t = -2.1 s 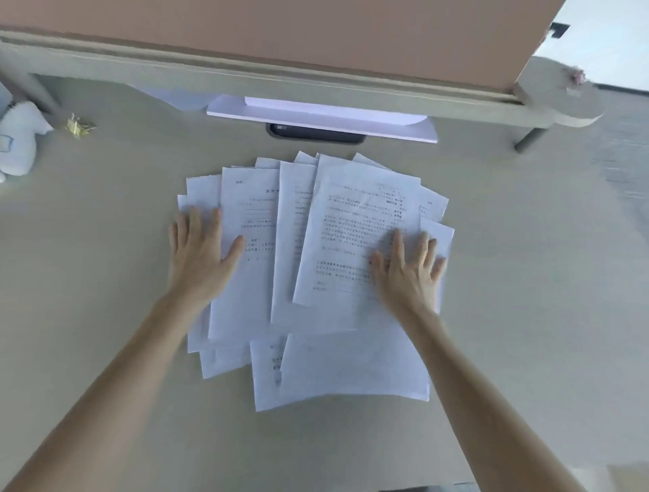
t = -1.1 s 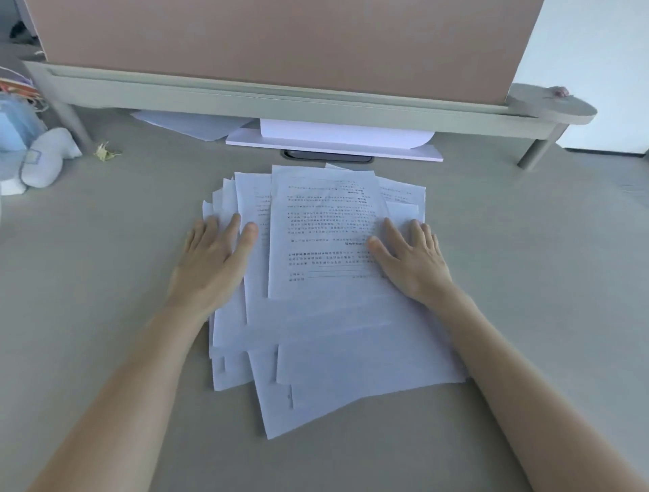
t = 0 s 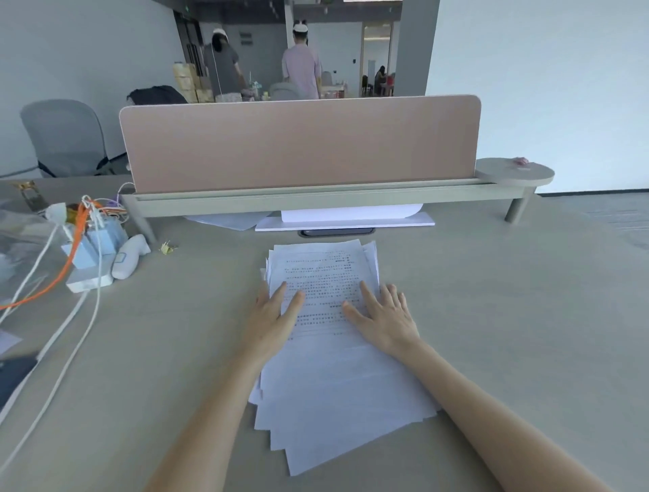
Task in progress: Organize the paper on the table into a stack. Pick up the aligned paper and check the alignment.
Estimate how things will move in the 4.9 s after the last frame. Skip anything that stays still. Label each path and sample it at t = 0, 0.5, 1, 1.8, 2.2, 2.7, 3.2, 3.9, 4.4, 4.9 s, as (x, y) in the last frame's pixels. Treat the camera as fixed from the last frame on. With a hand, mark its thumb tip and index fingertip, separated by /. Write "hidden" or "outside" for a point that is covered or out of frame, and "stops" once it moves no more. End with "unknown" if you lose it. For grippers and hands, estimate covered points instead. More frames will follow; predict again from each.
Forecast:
stack of white printed papers: (330, 345) (329, 345) (328, 355) (341, 353) (335, 331) (333, 215) (332, 195) (331, 224) (332, 214) (332, 230)
left hand: (300, 292)/(286, 284) (255, 309)/(259, 321) (267, 305)/(267, 307) (298, 307)/(298, 306) (294, 311)/(295, 287) (279, 238)/(278, 220) (274, 215)/(269, 201) (287, 206)/(283, 198) (286, 183)/(279, 174) (286, 178)/(282, 167)
right hand: (346, 303)/(362, 284) (388, 297)/(390, 310) (385, 306)/(391, 313) (388, 304)/(382, 291) (381, 295)/(383, 281) (384, 228)/(383, 214) (382, 226)/(381, 200) (381, 206)/(389, 189) (380, 171)/(393, 151) (376, 163)/(391, 147)

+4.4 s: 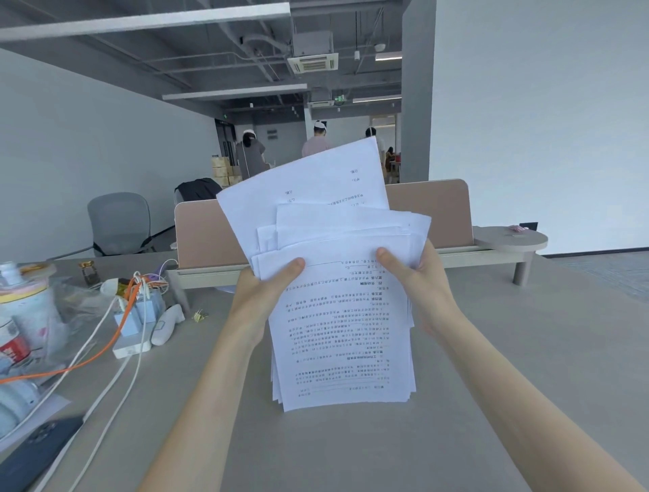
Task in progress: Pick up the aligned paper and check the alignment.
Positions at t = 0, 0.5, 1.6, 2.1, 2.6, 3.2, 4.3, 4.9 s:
stack of white printed papers: (338, 284) (338, 296) (348, 310) (346, 316) (346, 312) (346, 303) (335, 318) (461, 415)
left hand: (303, 261)/(298, 254) (303, 257)/(300, 249) (316, 322)/(321, 321) (314, 309)/(317, 310) (323, 316)/(322, 316) (328, 335)/(327, 333) (315, 342)/(322, 343) (422, 428)/(430, 433)
right hand: (376, 250)/(387, 233) (372, 244)/(384, 230) (381, 269)/(389, 258) (380, 244)/(367, 230) (379, 304)/(379, 292) (386, 328)/(388, 325) (384, 348)/(380, 346) (545, 460)/(534, 446)

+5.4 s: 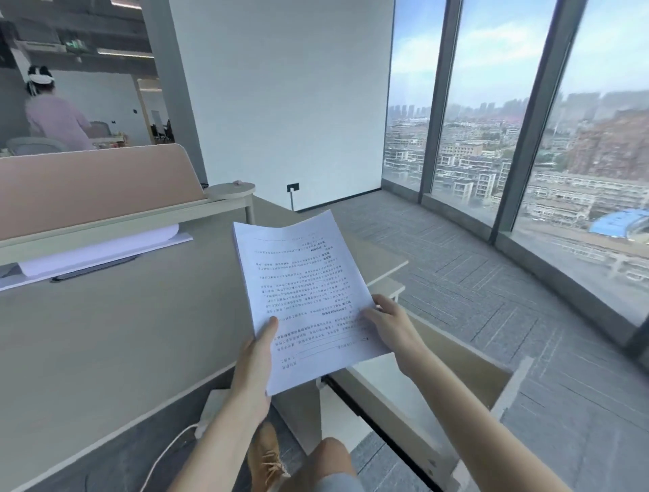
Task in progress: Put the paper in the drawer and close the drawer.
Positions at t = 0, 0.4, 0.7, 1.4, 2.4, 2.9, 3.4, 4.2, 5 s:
stack of white printed papers: (307, 299) (385, 330) (405, 341) (423, 362) (413, 360) (413, 360) (413, 360) (413, 360) hidden
light gray cabinet drawer: (426, 391) (426, 391) (426, 391) (426, 391) (426, 391) (410, 384) (395, 367) (366, 346) (354, 333)
left hand: (277, 315)/(289, 315) (343, 346)/(359, 354) (364, 375)/(364, 388) (405, 385)/(398, 401) (400, 351)/(394, 357) (346, 316)/(350, 284) (339, 305)/(356, 276) stops
right hand: (366, 314)/(356, 306) (442, 351)/(431, 339) (468, 364)/(454, 352) (472, 364)/(456, 361) (456, 370)/(454, 356) (502, 425)/(517, 392) (463, 401)/(482, 376) (387, 345)/(407, 330) (352, 330)/(377, 311)

